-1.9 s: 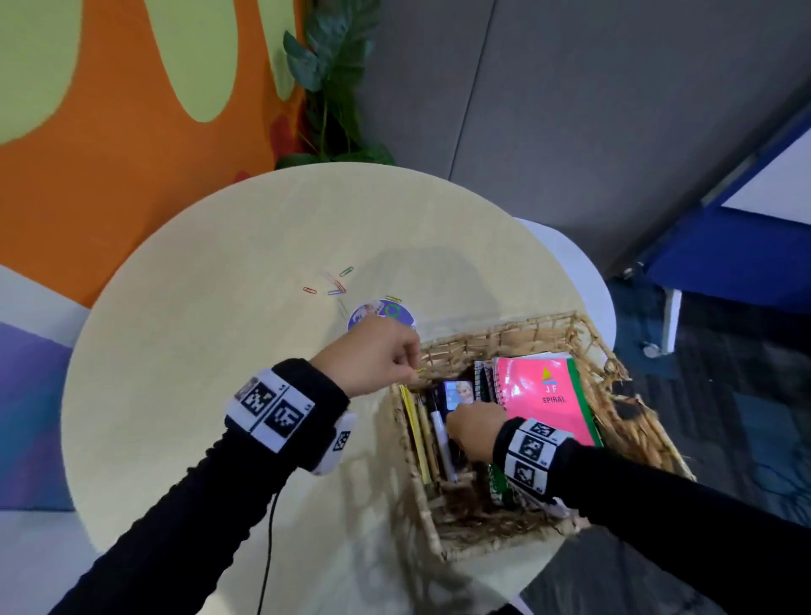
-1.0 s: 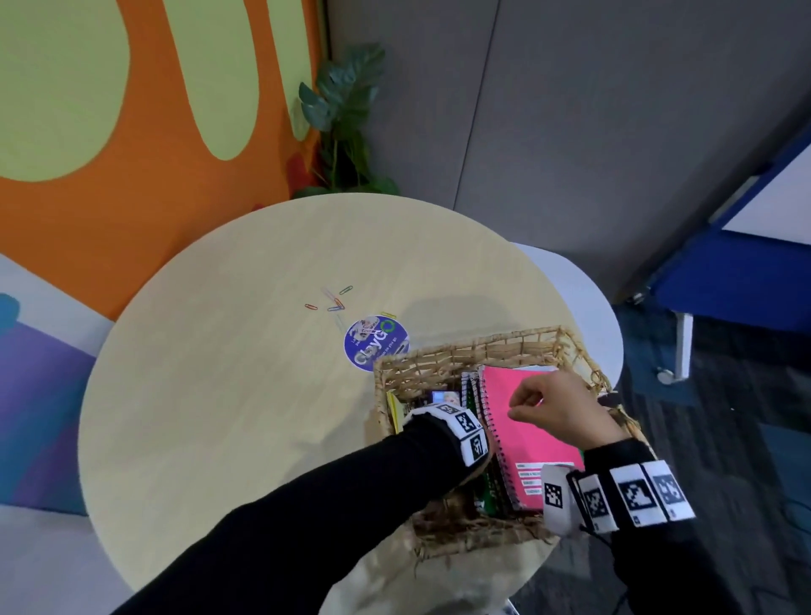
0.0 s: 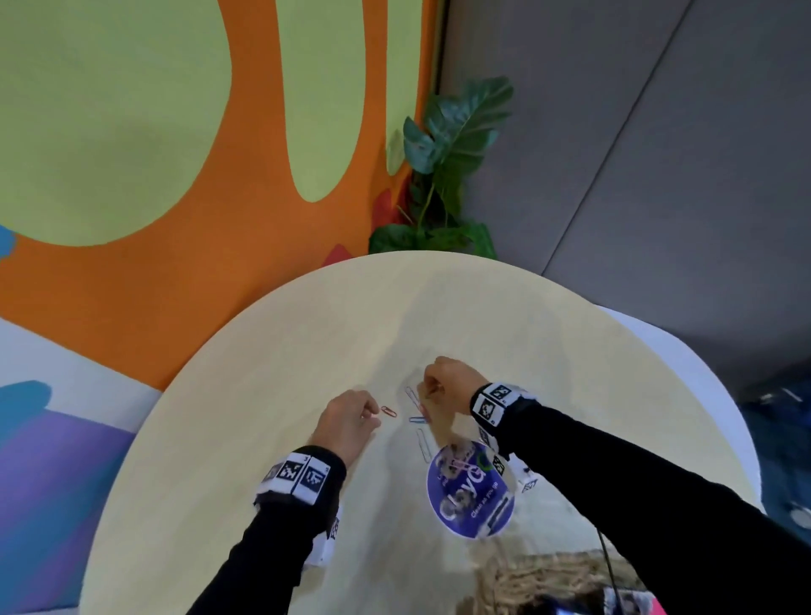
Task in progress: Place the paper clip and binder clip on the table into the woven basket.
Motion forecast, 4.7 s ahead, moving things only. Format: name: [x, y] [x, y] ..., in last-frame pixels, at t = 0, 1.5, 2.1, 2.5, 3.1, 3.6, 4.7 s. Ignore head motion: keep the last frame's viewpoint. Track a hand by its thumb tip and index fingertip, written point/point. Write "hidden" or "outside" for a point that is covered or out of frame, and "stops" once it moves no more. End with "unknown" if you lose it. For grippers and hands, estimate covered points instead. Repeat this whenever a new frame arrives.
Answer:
blue paper clip: [417, 420] [417, 420] [417, 420] [417, 420] [417, 420] [417, 420] [402, 488]
left hand: [376, 419]/[378, 415] [504, 499]/[496, 501] outside outside [404, 437]/[405, 435] [420, 417]/[415, 415] [400, 493]/[398, 497]
right hand: [434, 390]/[434, 386] outside outside outside [534, 458]/[528, 461] [472, 402]/[466, 408] [440, 426]/[448, 425]

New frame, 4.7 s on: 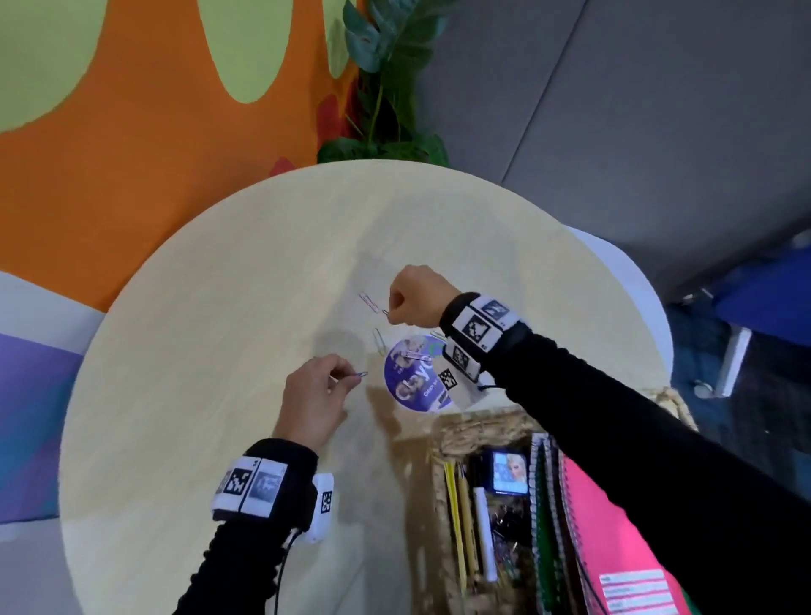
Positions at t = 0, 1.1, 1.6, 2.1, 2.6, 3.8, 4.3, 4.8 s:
left hand: [359, 378]/[356, 381] [519, 561]/[522, 564] [566, 561]/[567, 559] [421, 355]/[427, 352] [374, 337]/[371, 344] [461, 397]/[453, 399] [528, 580]/[519, 559] [514, 553]/[508, 551]
right hand: [392, 318]/[400, 318] [555, 535]/[555, 514] [617, 585]/[612, 560] [555, 364]/[547, 363] [413, 361]/[424, 349] [522, 552]/[521, 553] [572, 505]/[568, 494] [620, 525]/[615, 512]

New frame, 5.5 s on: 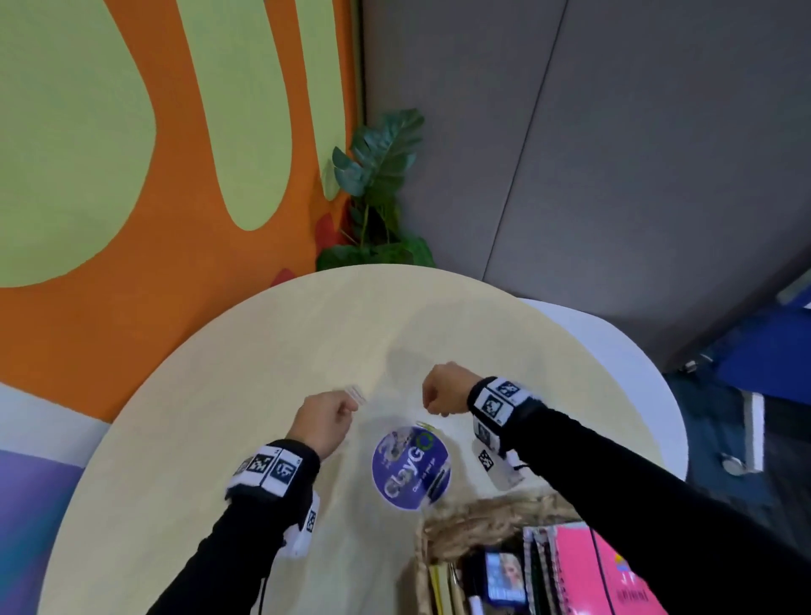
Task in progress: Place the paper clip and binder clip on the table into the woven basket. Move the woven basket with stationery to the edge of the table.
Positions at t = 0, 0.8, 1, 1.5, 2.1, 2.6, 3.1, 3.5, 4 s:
woven basket with stationery: [551, 577] [551, 577] [551, 577] [551, 577] [551, 577] [551, 577] [567, 607] [566, 612] [378, 467]
yellow paper clip: [426, 426] [427, 411] [447, 406] hidden hidden hidden hidden hidden hidden
left hand: [345, 415]/[355, 412] [355, 399]/[356, 395] [348, 400]/[354, 400] [432, 489]/[425, 482] outside outside outside outside outside
right hand: [433, 407]/[433, 411] [432, 413]/[439, 410] [458, 410]/[460, 406] outside outside outside outside outside [534, 474]/[528, 463]

